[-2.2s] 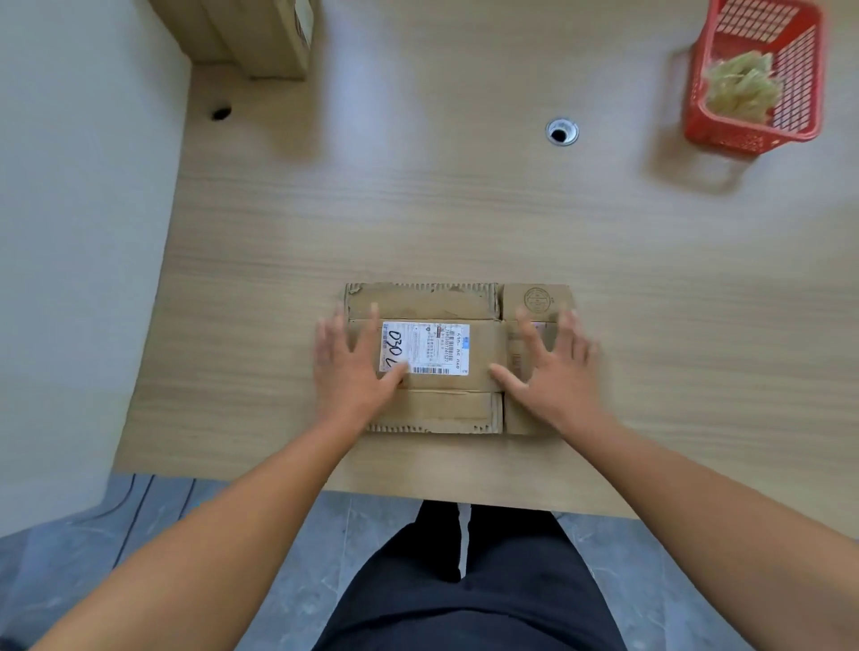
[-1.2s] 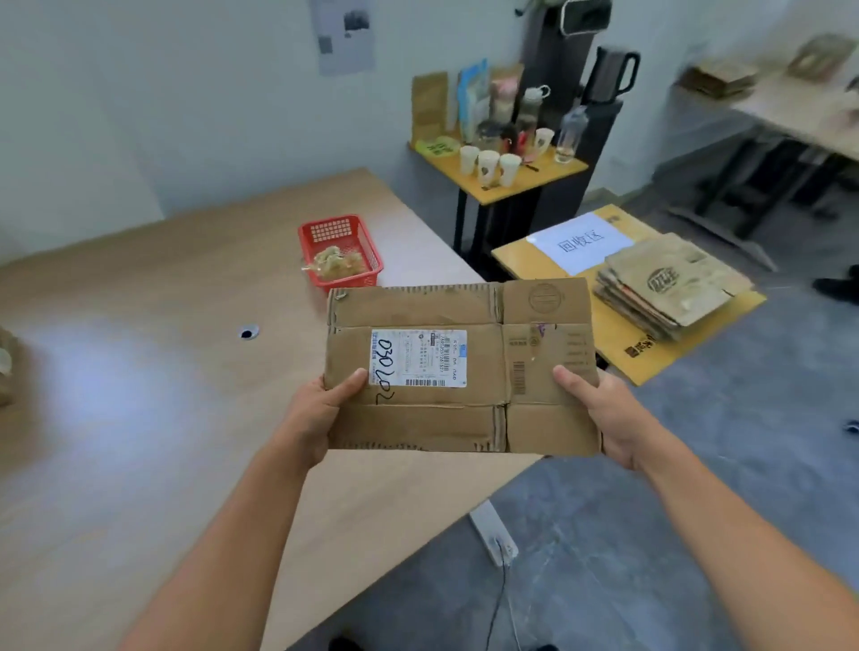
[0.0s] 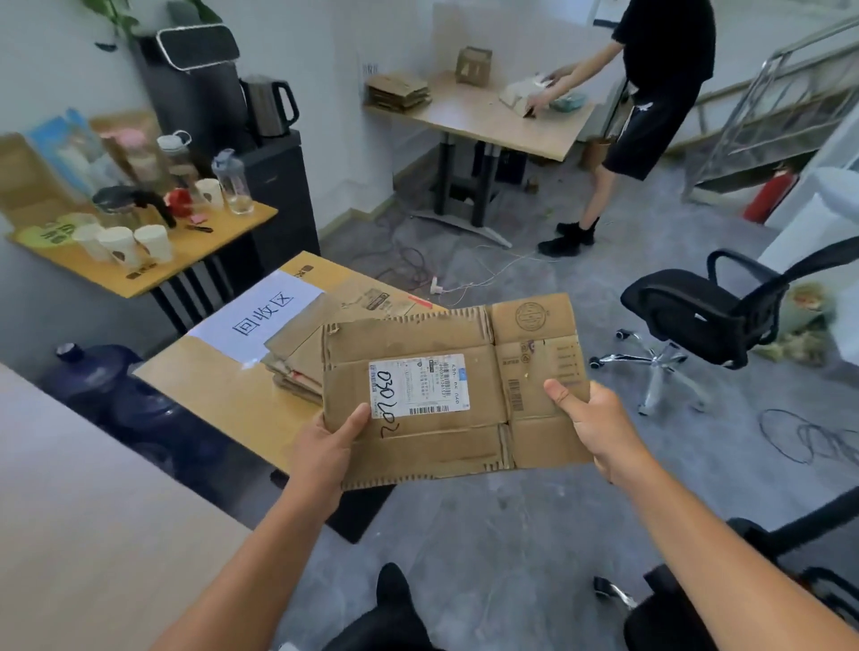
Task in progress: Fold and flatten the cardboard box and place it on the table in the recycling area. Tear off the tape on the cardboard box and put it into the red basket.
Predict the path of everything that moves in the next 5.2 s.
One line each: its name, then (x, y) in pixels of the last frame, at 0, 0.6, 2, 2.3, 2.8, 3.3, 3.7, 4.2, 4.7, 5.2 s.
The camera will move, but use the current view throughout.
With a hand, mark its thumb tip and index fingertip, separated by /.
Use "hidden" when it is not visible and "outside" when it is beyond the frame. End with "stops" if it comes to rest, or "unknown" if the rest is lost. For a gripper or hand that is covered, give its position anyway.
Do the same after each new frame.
flattened cardboard box with shipping label: (456, 391) (375, 364) (352, 355) (338, 347) (338, 347) hidden hidden hidden hidden hidden
left hand: (368, 403)/(359, 406) (318, 347)/(301, 361) (324, 353)/(296, 369) (321, 426)/(283, 442) outside unknown
right hand: (548, 380)/(548, 385) (423, 292)/(430, 292) (363, 315)/(341, 299) (341, 388)/(305, 379) outside outside unknown

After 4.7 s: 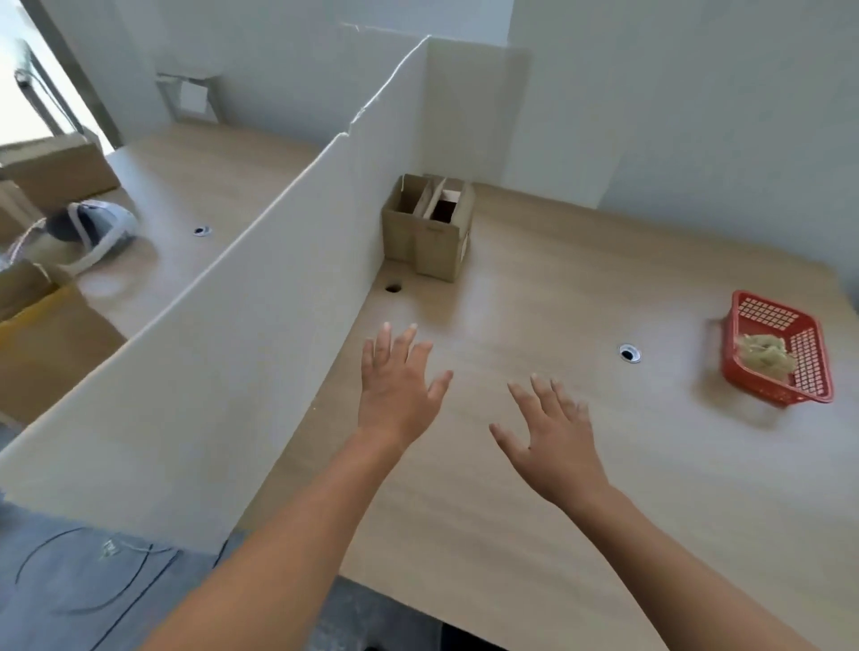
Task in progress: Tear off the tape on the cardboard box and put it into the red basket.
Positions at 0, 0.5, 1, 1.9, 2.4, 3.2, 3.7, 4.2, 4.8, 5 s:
small cardboard box with black oval logo: (444, 231) (444, 231) (445, 234) (478, 365) (493, 473) (562, 505) (585, 500) (598, 507) stops
left hand: (447, 371)/(428, 341) (447, 257)/(430, 247) (444, 217)/(432, 216) (433, 357)/(443, 358) (441, 483)/(442, 447) (553, 466)/(555, 467) (598, 479)/(591, 432) (619, 489)/(615, 452) (598, 456)/(604, 462) (568, 451)/(574, 447)
right hand: (497, 424)/(513, 380) (485, 357)/(503, 330) (480, 353)/(503, 327) (496, 358)/(517, 350) (496, 518)/(520, 468) (641, 506)/(626, 489) (661, 496)/(647, 455) (658, 527)/(646, 452) (657, 531)/(648, 448) (642, 534)/(645, 455)

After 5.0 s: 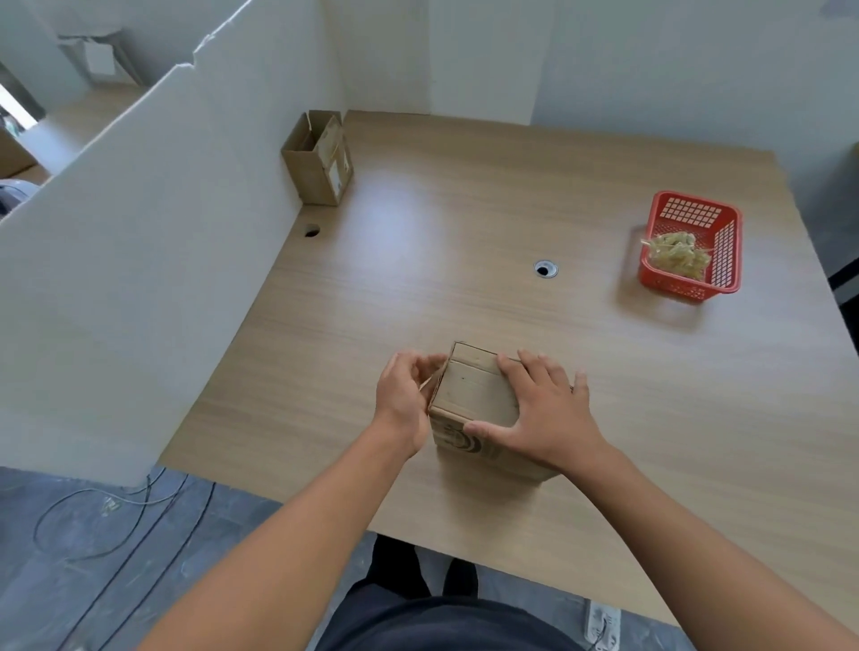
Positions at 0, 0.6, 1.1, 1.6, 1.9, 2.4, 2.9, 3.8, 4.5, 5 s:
small cardboard box with black oval logo: (489, 413) (485, 414) (424, 378) (436, 398) (437, 398) (429, 416) (421, 417) (418, 420) (421, 407) (447, 390)
strip of clear packing tape: (432, 378) (419, 400) (439, 340) (485, 412) (467, 393) (455, 414) (443, 417) (427, 398) (435, 379) (425, 403)
left hand: (422, 361)/(428, 356) (432, 387)/(437, 390) (438, 340)/(442, 338) (481, 413)/(484, 408) (461, 388)/(475, 374) (450, 419)/(451, 407) (458, 426)/(444, 414) (420, 395)/(422, 390) (428, 383)/(426, 386) (418, 406)/(422, 403)
right hand: (469, 424)/(499, 356) (435, 428)/(466, 347) (452, 408)/(478, 318) (473, 469)/(502, 386) (466, 461)/(499, 387) (461, 486)/(490, 412) (451, 476)/(480, 404) (448, 461)/(477, 409) (449, 453)/(492, 389) (443, 453)/(453, 395)

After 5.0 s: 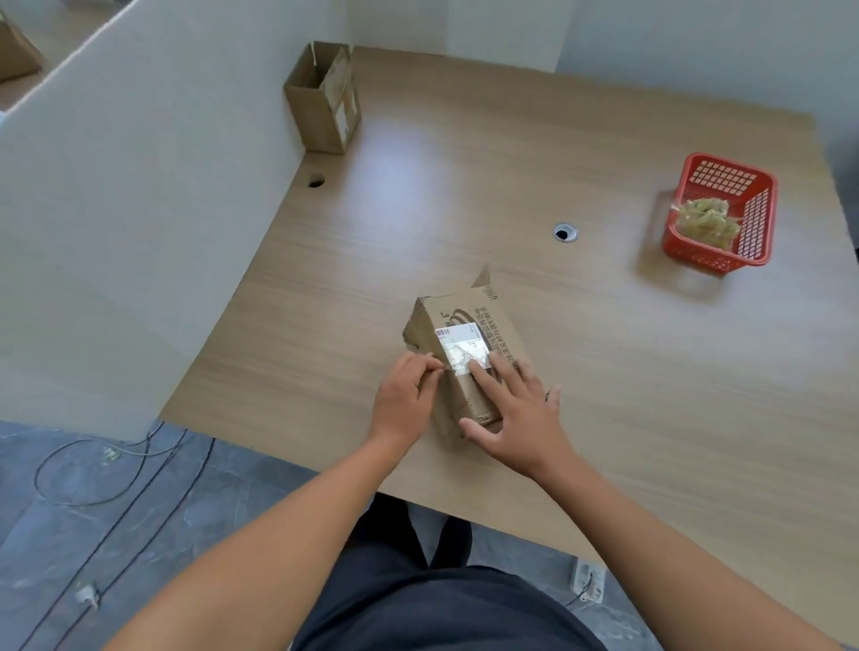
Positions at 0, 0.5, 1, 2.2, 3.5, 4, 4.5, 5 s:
small cardboard box with black oval logo: (466, 356) (464, 362) (462, 357) (458, 360) (452, 346) stops
strip of clear packing tape: (442, 369) hidden hidden hidden (423, 372) (418, 369) (413, 391) (390, 394)
left hand: (435, 372)/(439, 368) (444, 367)/(451, 357) (450, 355)/(448, 357) (435, 374)/(433, 358) (421, 374)/(419, 364) (422, 369)/(420, 365) (408, 386)/(405, 375) (353, 369)/(342, 348)
right hand: (460, 420)/(471, 361) (472, 422)/(479, 361) (474, 413)/(481, 352) (446, 421)/(475, 357) (435, 402)/(481, 351) stops

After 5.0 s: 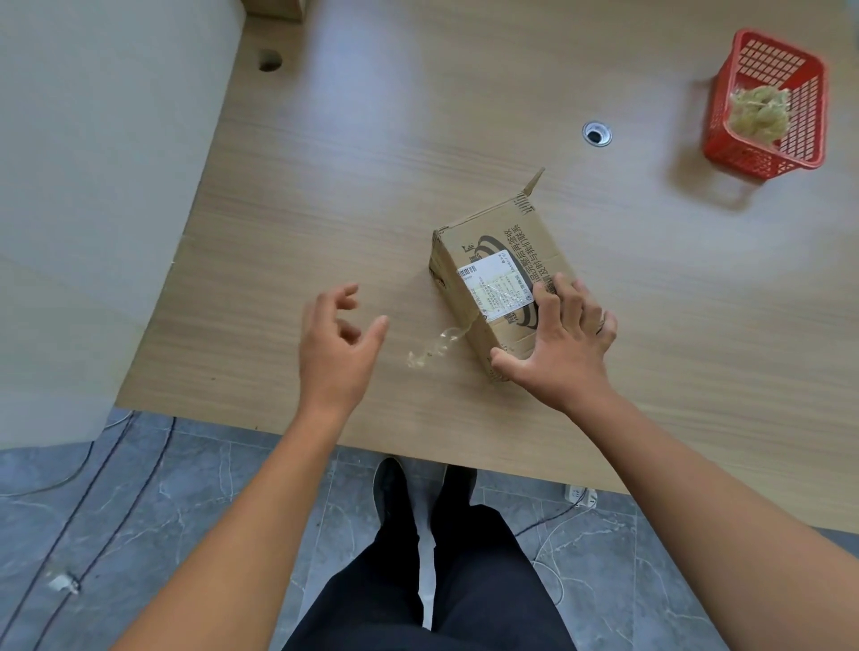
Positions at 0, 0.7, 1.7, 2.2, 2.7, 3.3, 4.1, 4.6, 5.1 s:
strip of clear packing tape: (438, 348) (472, 364) (474, 352) (483, 363) (505, 384) (521, 393) (535, 392) (535, 392) (517, 300)
left hand: (384, 320)/(367, 294) (463, 311)/(460, 305) (465, 317)/(458, 318) (465, 314)/(463, 314) (469, 329)/(460, 311) (462, 321)/(463, 327) (488, 293)/(484, 271) (481, 332)/(476, 298) (498, 269)/(498, 256)
right hand: (491, 351)/(536, 288) (493, 352)/(535, 288) (493, 352)/(534, 286) (491, 354)/(534, 287) (496, 361)/(531, 293) (497, 359)/(527, 292) (498, 359)/(528, 290) (515, 361)/(533, 288) (534, 316)/(538, 265)

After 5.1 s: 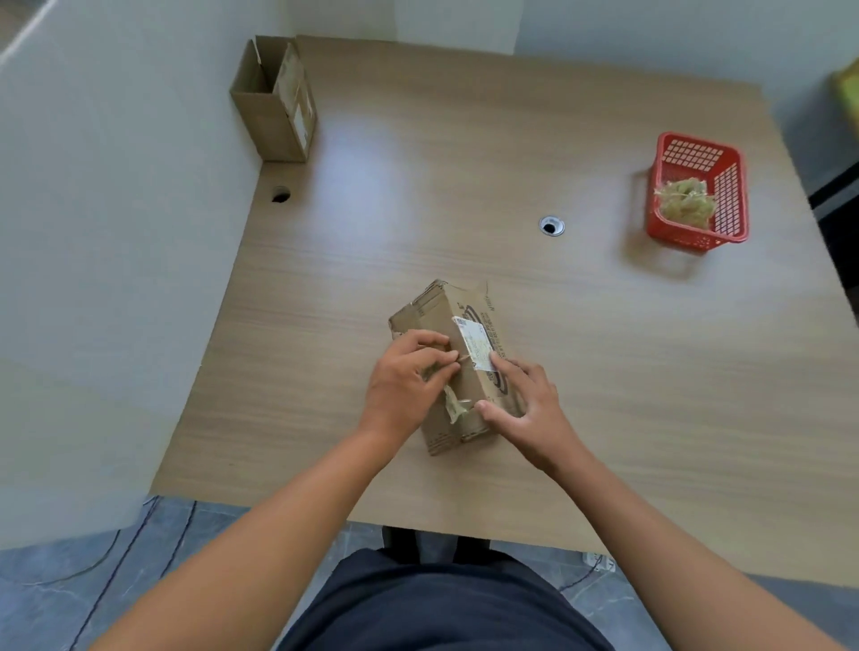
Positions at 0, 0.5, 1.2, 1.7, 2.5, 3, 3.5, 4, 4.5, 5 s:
small cardboard box with black oval logo: (455, 365) (452, 357) (438, 354) stops
strip of clear packing tape: (455, 399) (424, 395) (402, 418) (386, 425) (381, 425) (378, 425) (375, 412) (391, 430) stops
left hand: (453, 365)/(452, 354) (420, 352)/(427, 352) (406, 374)/(399, 367) (395, 384)/(390, 380) (408, 383)/(404, 373) (400, 371)/(392, 378) (407, 372)/(403, 369) (433, 384)/(453, 363) (438, 376)/(432, 375) (431, 370)/(426, 375)
right hand: (482, 403)/(491, 355) (443, 396)/(475, 347) (425, 412)/(450, 358) (421, 417)/(445, 358) (419, 419)/(442, 356) (420, 419)/(453, 352) (417, 421)/(467, 350) (424, 418)/(470, 350) stops

